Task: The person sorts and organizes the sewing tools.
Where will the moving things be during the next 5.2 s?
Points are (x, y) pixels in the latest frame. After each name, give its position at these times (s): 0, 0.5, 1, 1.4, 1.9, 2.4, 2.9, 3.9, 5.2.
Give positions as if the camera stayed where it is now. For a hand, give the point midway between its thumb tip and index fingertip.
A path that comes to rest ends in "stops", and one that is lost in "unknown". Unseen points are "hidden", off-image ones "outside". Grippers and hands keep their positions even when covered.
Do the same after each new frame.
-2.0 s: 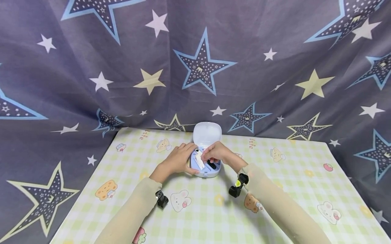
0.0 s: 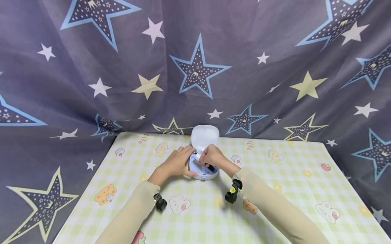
left hand: (192, 161) (188, 144) (184, 138) (187, 137) (188, 137) (189, 138) (190, 142) (193, 158) (193, 161)
right hand: (196, 162) (210, 136) (221, 133) (216, 136) (214, 136) (214, 137) (213, 142) (208, 160) (207, 162)

